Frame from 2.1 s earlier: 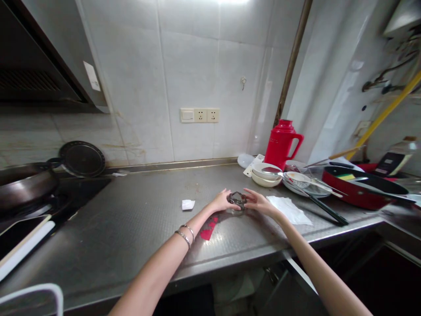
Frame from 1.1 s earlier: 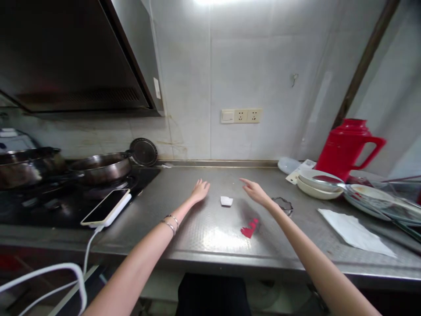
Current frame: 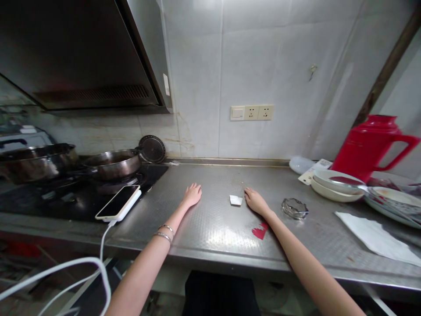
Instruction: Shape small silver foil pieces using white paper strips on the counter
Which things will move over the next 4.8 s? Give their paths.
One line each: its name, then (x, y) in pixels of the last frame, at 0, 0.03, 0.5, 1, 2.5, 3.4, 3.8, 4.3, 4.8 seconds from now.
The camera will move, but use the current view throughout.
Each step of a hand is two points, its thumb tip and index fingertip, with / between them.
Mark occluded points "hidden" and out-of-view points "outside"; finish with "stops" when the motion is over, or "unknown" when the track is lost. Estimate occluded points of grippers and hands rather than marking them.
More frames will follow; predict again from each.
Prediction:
small faceted glass ashtray: (295, 209) (295, 209) (295, 209) (295, 209) (200, 183) (164, 195) (165, 195) stops
left hand: (201, 190)/(201, 186) (200, 190)/(201, 186) (209, 189)/(208, 185) (281, 216)/(270, 194) (198, 193)/(197, 179) (161, 204)/(164, 191) (162, 204)/(163, 189) (161, 207)/(165, 191) (185, 191)/(186, 181)
right hand: (246, 195)/(243, 191) (246, 195)/(243, 191) (269, 190)/(273, 171) (305, 217)/(308, 191) (201, 192)/(208, 169) (164, 202)/(173, 180) (164, 203)/(174, 180) (165, 205)/(175, 180) (209, 190)/(205, 186)

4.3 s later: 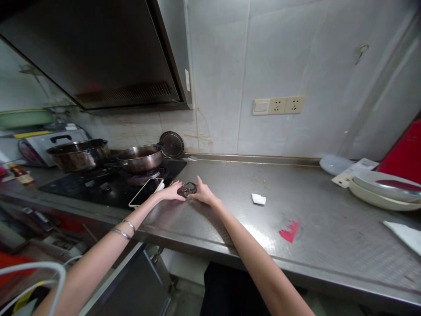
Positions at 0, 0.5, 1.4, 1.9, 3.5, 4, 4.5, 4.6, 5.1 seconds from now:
small folded white paper strip: (259, 199) (258, 199) (257, 198) (251, 186) (190, 195) stops
left hand: (185, 200)/(187, 185) (207, 186)/(207, 176) (240, 193)/(242, 189) (249, 191)/(248, 184) (186, 197)/(183, 201) (192, 199)/(185, 189) (191, 199)/(183, 185) (191, 198)/(184, 185) (189, 196)/(188, 188)
right hand: (188, 198)/(196, 175) (232, 187)/(227, 182) (258, 196)/(254, 192) (255, 183)/(255, 185) (201, 194)/(199, 193) (196, 197)/(195, 182) (192, 199)/(191, 185) stops

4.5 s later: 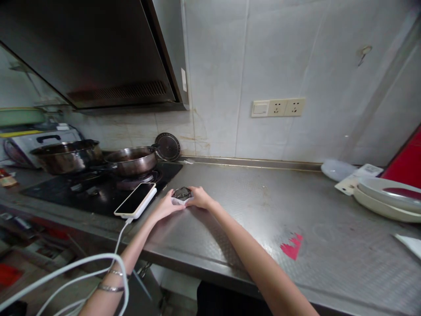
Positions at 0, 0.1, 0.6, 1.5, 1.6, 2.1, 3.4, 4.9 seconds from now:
small faceted glass ashtray: (182, 195) (183, 195) (182, 194) (185, 192) (190, 189) (244, 190) (255, 199) (257, 203)
small folded white paper strip: (180, 202) (181, 202) (182, 201) (185, 200) (190, 197) (244, 197) (254, 206) (255, 196)
left hand: (184, 206)/(176, 190) (184, 205)/(177, 190) (181, 203)/(181, 194) (184, 202)/(183, 190) (189, 200)/(187, 187) (243, 201)/(241, 190) (253, 210)/(251, 199) (251, 203)/(241, 181)
right hand: (185, 207)/(184, 190) (185, 206)/(184, 190) (185, 205)/(184, 190) (189, 202)/(187, 187) (195, 200)/(192, 185) (250, 201)/(245, 185) (261, 210)/(255, 195) (266, 197)/(267, 200)

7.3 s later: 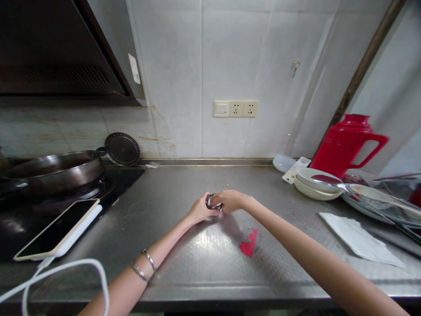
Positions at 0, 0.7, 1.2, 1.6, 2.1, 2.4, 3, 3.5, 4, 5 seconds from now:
right hand: (222, 211)/(211, 211) (222, 212)/(219, 212) (223, 209)/(218, 208) (219, 210)/(216, 209) (221, 210)/(219, 209) (223, 210)/(219, 211) (218, 210)/(217, 209) (220, 211)/(218, 212) (219, 210)/(221, 210) (225, 206)/(219, 204)

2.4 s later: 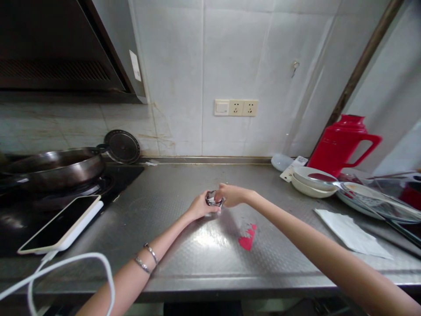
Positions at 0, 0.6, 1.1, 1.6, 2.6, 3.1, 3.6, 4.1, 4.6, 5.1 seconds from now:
left hand: (220, 211)/(213, 193) (220, 210)/(215, 196) (220, 210)/(214, 195) (220, 211)/(215, 196) (218, 208)/(213, 186) (219, 211)/(216, 187) (222, 208)/(215, 183) (211, 187)/(218, 202) (209, 185)/(217, 191) (207, 187)/(218, 191)

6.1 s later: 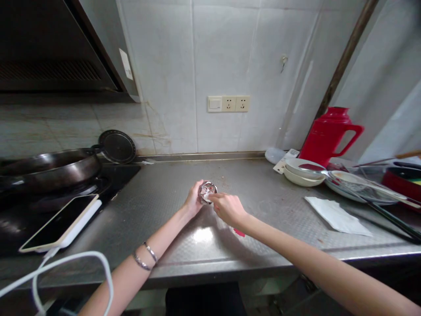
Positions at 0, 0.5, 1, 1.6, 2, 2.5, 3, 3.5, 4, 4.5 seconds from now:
small faceted glass ashtray: (208, 192) (210, 186) (211, 181) (216, 180) (213, 190) (212, 183) (209, 183) (209, 184) (210, 179) (210, 185)
small folded white paper strip: (207, 197) (213, 189) (215, 181) (215, 185) (217, 191) (209, 188) (210, 188) (212, 185) (208, 185) (213, 184)
left hand: (203, 181)/(209, 184) (202, 173)/(213, 175) (207, 171)/(214, 175) (207, 172)/(217, 177) (211, 176)/(215, 188) (205, 174)/(210, 177) (202, 173)/(211, 177) (206, 172)/(212, 177) (202, 171)/(210, 173) (206, 173)/(212, 181)
right hand: (216, 205)/(211, 203) (221, 193)/(219, 195) (225, 185)/(220, 185) (220, 192)/(219, 191) (223, 193)/(224, 196) (215, 199)/(209, 191) (218, 191)/(216, 193) (221, 190)/(217, 192) (213, 191)/(209, 188) (221, 189)/(219, 190)

